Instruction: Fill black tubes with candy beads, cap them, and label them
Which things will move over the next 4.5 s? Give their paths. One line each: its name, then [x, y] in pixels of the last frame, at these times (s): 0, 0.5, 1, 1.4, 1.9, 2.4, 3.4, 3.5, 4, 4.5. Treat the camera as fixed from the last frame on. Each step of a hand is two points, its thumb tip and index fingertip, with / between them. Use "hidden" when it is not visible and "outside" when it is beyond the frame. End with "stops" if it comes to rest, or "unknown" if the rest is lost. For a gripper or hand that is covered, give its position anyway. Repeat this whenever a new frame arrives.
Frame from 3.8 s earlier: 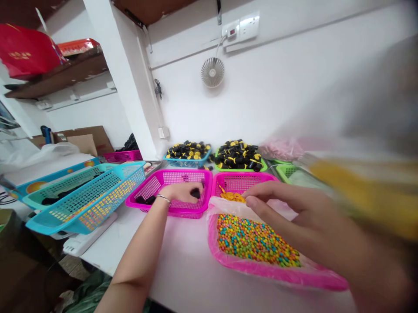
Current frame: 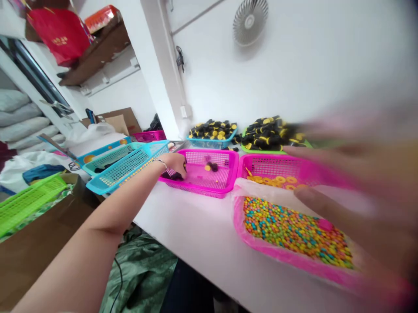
black tube with yellow center: hidden hidden [279, 154] [294, 208] [295, 203] [281, 206] [279, 204] [279, 204] [284, 211] [283, 210]
black tube with yellow center: hidden hidden [249, 153] [252, 192] [257, 191] [262, 205] [265, 203] [265, 203] [268, 209] [267, 208]
pair of black tubes: hidden hidden [323, 153] [308, 158] [297, 160] [271, 183] [270, 183] [270, 183] [276, 189] [274, 188]
small pink scoop: [325, 225] [325, 225] [325, 225] [325, 225] [325, 225] [309, 226] [281, 228] [283, 223] [278, 198] [281, 193]
left hand: [194, 175]/[191, 172] [184, 166]/[182, 166] [308, 161]/[308, 161] [314, 249]/[332, 220] [311, 232]/[332, 200] [292, 217]/[296, 203] [290, 211]/[287, 212] [291, 212]/[287, 214] [292, 222]/[288, 221] [292, 221]/[287, 218]
right hand: [294, 186]/[284, 155] [319, 196]/[299, 161] [299, 179]/[301, 146] [322, 177]/[329, 129] [371, 178]/[351, 126] unknown

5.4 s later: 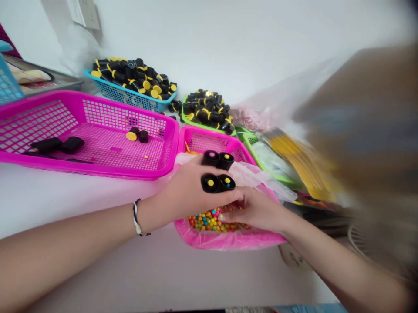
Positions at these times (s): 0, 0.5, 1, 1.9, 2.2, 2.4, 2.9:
black tube with yellow center: [226, 183] [226, 189] stops
small pink scoop: [236, 203] [246, 188] [230, 182] [248, 188] [253, 190] [235, 182] [227, 177]
left hand: [238, 191]/[231, 191] [234, 196]/[230, 196] [234, 199]/[232, 195] [233, 194]/[229, 198] [237, 196]/[229, 197] [238, 199]/[226, 196] [239, 200]/[219, 200]
right hand: [221, 218]/[217, 213] [248, 197]/[237, 187] [230, 190]/[216, 181] [226, 208]/[218, 207] [249, 195]/[244, 189] [240, 186]/[230, 179] [234, 177]/[215, 174]

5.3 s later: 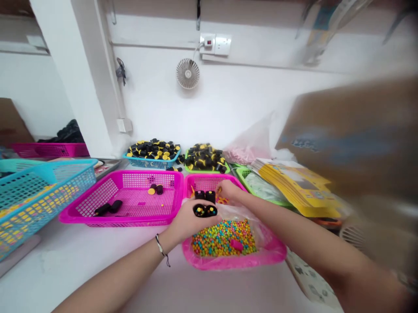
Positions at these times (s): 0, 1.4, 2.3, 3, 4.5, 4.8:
black tube with yellow center: [210, 210] [221, 198] [225, 193] [227, 193] hidden [141, 193]
black tube with yellow center: [199, 210] [201, 195] [201, 192] [204, 195] [176, 183] [193, 192]
pair of black tubes: [205, 196] [211, 171] [210, 172] [209, 171] [178, 155] [194, 166]
yellow flip cap: hidden [224, 196] [226, 183] [227, 187] hidden [136, 193]
left hand: [222, 219]/[217, 210] [233, 209]/[231, 201] [239, 199]/[239, 197] [240, 201]/[231, 204] [205, 185]/[202, 166] [216, 198]/[212, 179]
right hand: [211, 184]/[212, 182] [219, 223]/[217, 184] [227, 196]/[243, 174] [225, 195]/[216, 180] unknown

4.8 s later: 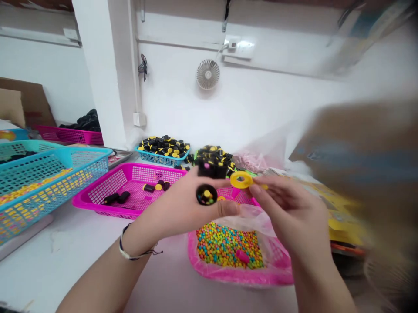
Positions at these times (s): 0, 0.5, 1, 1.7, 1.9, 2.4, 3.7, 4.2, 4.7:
black tube with yellow center: [206, 195] [222, 211] [238, 215] [231, 218] [228, 206] [235, 209] [173, 189] stops
pair of black tubes: [212, 169] [235, 191] [233, 190] [234, 194] [241, 188] [238, 185] [221, 188] [262, 240] [249, 218]
yellow flip cap: [241, 180] [228, 206] [245, 200] [243, 209] [238, 192] [240, 194] hidden hidden hidden
left hand: [234, 206]/[229, 185] [263, 232]/[230, 229] [280, 233]/[261, 226] [255, 229]/[253, 223] [262, 211]/[256, 212] [258, 216]/[252, 209] [229, 209]/[215, 238] outside/[247, 267] [262, 235]/[262, 219]
right hand: [251, 187]/[250, 178] [251, 217]/[237, 212] [247, 225]/[244, 201] [247, 222]/[238, 204] [248, 210]/[265, 197] [249, 213]/[256, 191] [220, 159]/[206, 151] unknown

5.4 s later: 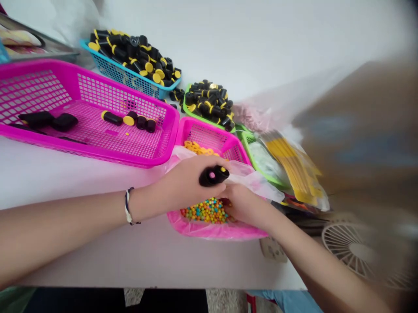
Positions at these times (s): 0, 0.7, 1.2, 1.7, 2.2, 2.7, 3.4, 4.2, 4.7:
pair of black tubes: [214, 176] [217, 189] [219, 202] [221, 188] [219, 173] [218, 179] [219, 183] [218, 196] [232, 165]
small pink scoop: [230, 206] [234, 203] [240, 196] [239, 203] [241, 196] [245, 187] [236, 178] [231, 198] [231, 198]
left hand: [224, 183]/[231, 171] [219, 197]/[223, 200] [217, 206]/[213, 208] [225, 198]/[234, 179] [233, 187]/[232, 172] [229, 189]/[228, 184] [232, 195]/[224, 188] [227, 213]/[223, 204] [266, 189]/[260, 164]
right hand: [229, 205]/[220, 210] [234, 212]/[229, 202] [242, 205]/[229, 194] [239, 203]/[229, 209] [215, 210]/[209, 204] [243, 196]/[238, 181] [238, 185]/[224, 169] [200, 146]/[201, 145] [240, 188]/[232, 153]

